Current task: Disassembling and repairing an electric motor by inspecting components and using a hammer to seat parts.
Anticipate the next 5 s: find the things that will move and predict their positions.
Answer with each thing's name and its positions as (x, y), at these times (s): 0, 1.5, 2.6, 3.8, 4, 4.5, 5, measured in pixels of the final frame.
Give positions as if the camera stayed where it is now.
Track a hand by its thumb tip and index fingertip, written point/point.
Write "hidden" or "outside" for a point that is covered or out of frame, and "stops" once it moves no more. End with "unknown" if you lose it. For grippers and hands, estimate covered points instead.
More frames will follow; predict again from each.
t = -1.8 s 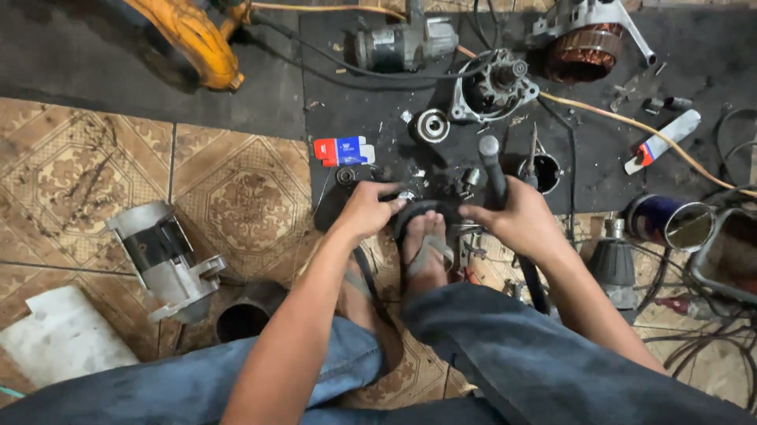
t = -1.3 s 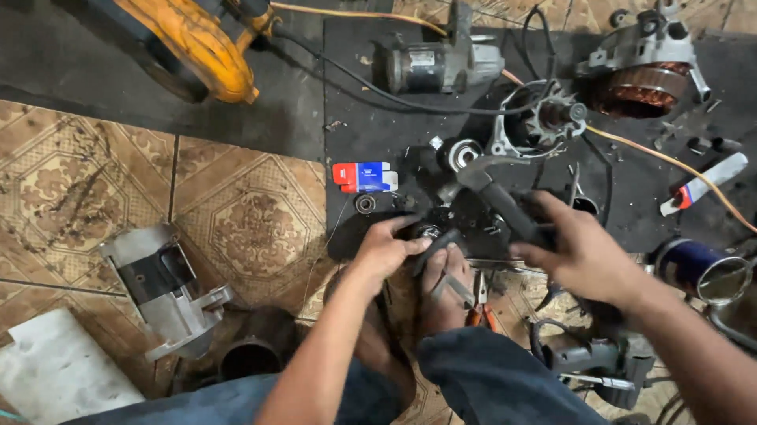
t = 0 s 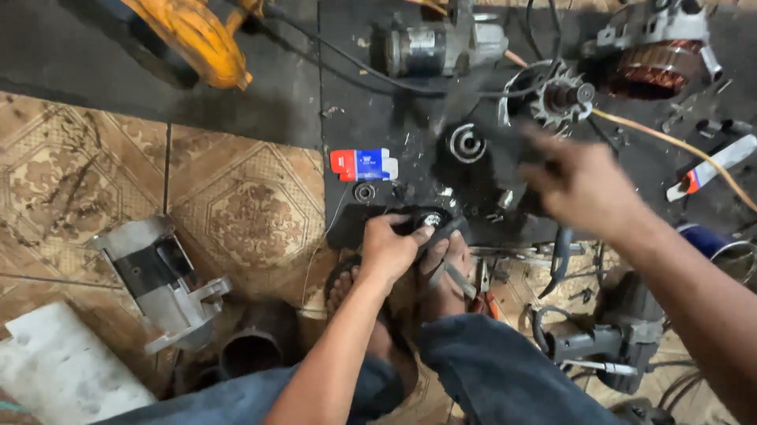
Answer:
black-handled claw hammer: (511, 118) (541, 232) (531, 166) (509, 121) (494, 148) (453, 193) (494, 223)
right hand: (524, 197)/(508, 176) (532, 250)/(536, 233) (532, 227)/(539, 173) (530, 161)/(536, 93) (525, 202)/(486, 167) (506, 227)/(474, 182) (517, 250)/(514, 214)

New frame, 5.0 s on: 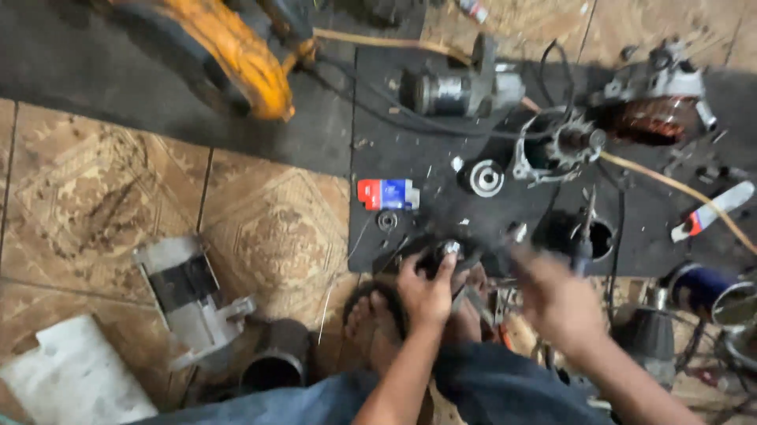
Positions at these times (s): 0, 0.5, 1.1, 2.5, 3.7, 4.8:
black-handled claw hammer: (511, 250) (539, 238) (504, 273) (530, 283) (544, 275) (514, 219)
small dark motor part with shiny metal end: (446, 250) (441, 246) (447, 252) (448, 244) (431, 243) (438, 241)
left hand: (457, 260)/(431, 255) (448, 266)/(427, 258) (455, 260)/(432, 256) (443, 252)/(456, 247) (434, 249)/(421, 234) (438, 248)/(428, 245)
right hand: (532, 277)/(530, 243) (539, 287)/(545, 246) (528, 291)/(527, 254) (532, 316)/(538, 274) (542, 311)/(551, 274) (543, 219)/(528, 182)

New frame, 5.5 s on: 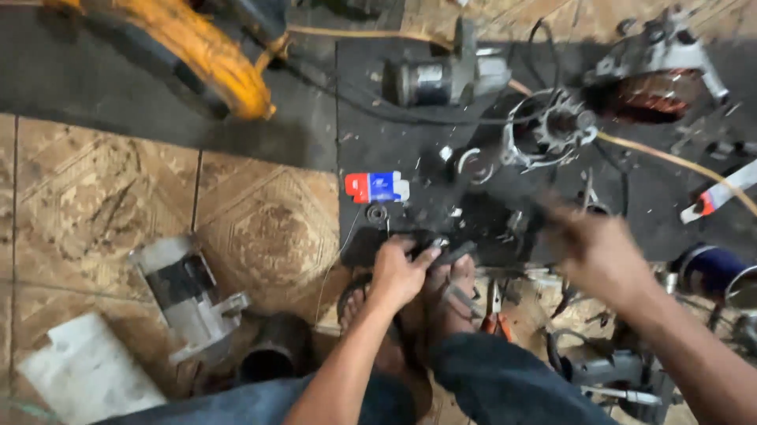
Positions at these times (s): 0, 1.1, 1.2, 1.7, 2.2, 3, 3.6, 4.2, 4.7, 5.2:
black-handled claw hammer: (532, 213) (470, 206) (475, 169) (510, 197) (497, 213) (516, 247) (543, 243) (481, 225) (500, 180) (460, 240)
left hand: (429, 252)/(420, 245) (436, 259)/(422, 258) (432, 260)/(418, 254) (433, 260)/(422, 253) (430, 253)/(416, 248) (430, 253)/(405, 227) (403, 267)/(427, 234) (398, 266)/(419, 238) (405, 269)/(425, 237) (394, 264)/(412, 242)
right hand: (548, 257)/(530, 228) (526, 242)/(479, 206) (504, 218)/(479, 157) (536, 249)/(505, 200) (534, 257)/(501, 214) (531, 291)/(517, 249) (549, 281)/(543, 282) (492, 251)/(508, 245) (500, 228)/(511, 229) (481, 265)/(489, 252)

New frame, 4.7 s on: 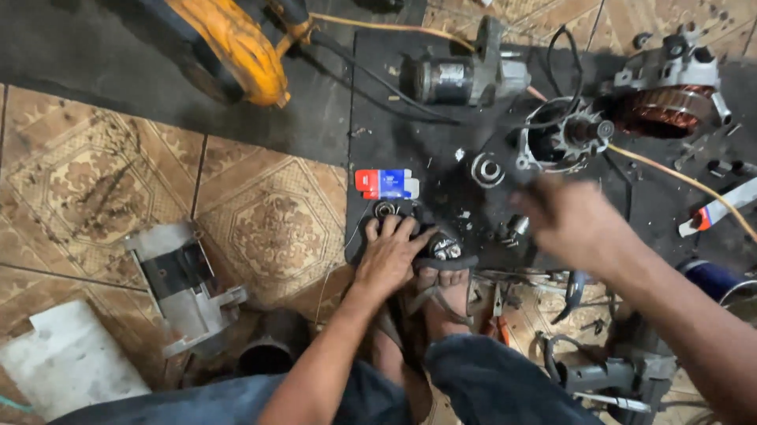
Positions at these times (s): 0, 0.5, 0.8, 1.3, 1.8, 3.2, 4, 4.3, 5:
black-handled claw hammer: (520, 179) (474, 237) (481, 235) (491, 239) (519, 245) (523, 261) (530, 246) (518, 238) (542, 206)
left hand: (410, 262)/(432, 231) (400, 256)/(419, 236) (400, 255)/(418, 236) (402, 253)/(424, 227) (403, 250)/(424, 223) (403, 250)/(430, 225) (395, 249)/(442, 217) (405, 255)/(427, 224) (408, 254)/(431, 226)
right hand: (518, 227)/(527, 229) (494, 263)/(501, 251) (496, 265)/(508, 261) (519, 277)/(524, 268) (529, 246)/(535, 244) (529, 267)/(535, 261) (515, 268)/(528, 270) (514, 267)/(523, 264) (536, 254)/(530, 251)

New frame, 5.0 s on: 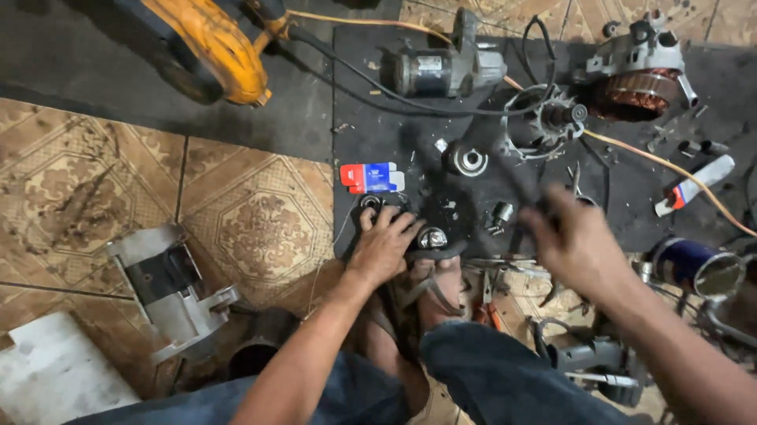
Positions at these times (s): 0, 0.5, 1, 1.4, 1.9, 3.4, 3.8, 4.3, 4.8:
black-handled claw hammer: (525, 191) (475, 222) (473, 246) (517, 246) (502, 240) (488, 262) (492, 231) (471, 243) (506, 227)
small dark motor part with shiny metal end: (431, 238) (430, 227) (431, 234) (430, 231) (429, 228) (425, 237) (429, 228) (438, 227) (434, 221)
left hand: (399, 250)/(420, 221) (396, 249)/(413, 221) (404, 236)/(418, 211) (396, 260)/(417, 226) (398, 257)/(414, 223) (393, 253)/(422, 221) (402, 244)/(419, 213) (410, 246)/(417, 211) (407, 250)/(416, 219)
right hand: (523, 239)/(517, 236) (491, 264)/(487, 238) (496, 284)/(490, 246) (507, 286)/(523, 257) (501, 281)/(508, 250) (490, 288)/(487, 258) (487, 270)/(492, 265) (487, 252)/(490, 249) (497, 248)/(498, 240)

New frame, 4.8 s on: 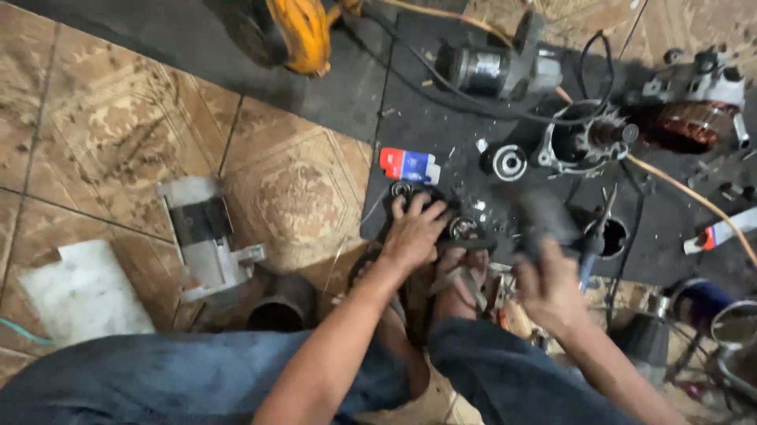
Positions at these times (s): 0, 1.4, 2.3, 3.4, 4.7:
black-handled claw hammer: (535, 242) (533, 252) (544, 226) (554, 205) (529, 262)
left hand: (428, 252)/(443, 223) (427, 244)/(455, 199) (435, 242)/(452, 216) (428, 250)/(452, 219) (429, 256)/(448, 225)
right hand: (523, 261)/(524, 254) (521, 269)/(523, 282) (568, 214)/(560, 225) (529, 249)/(539, 249) (513, 285)/(518, 287)

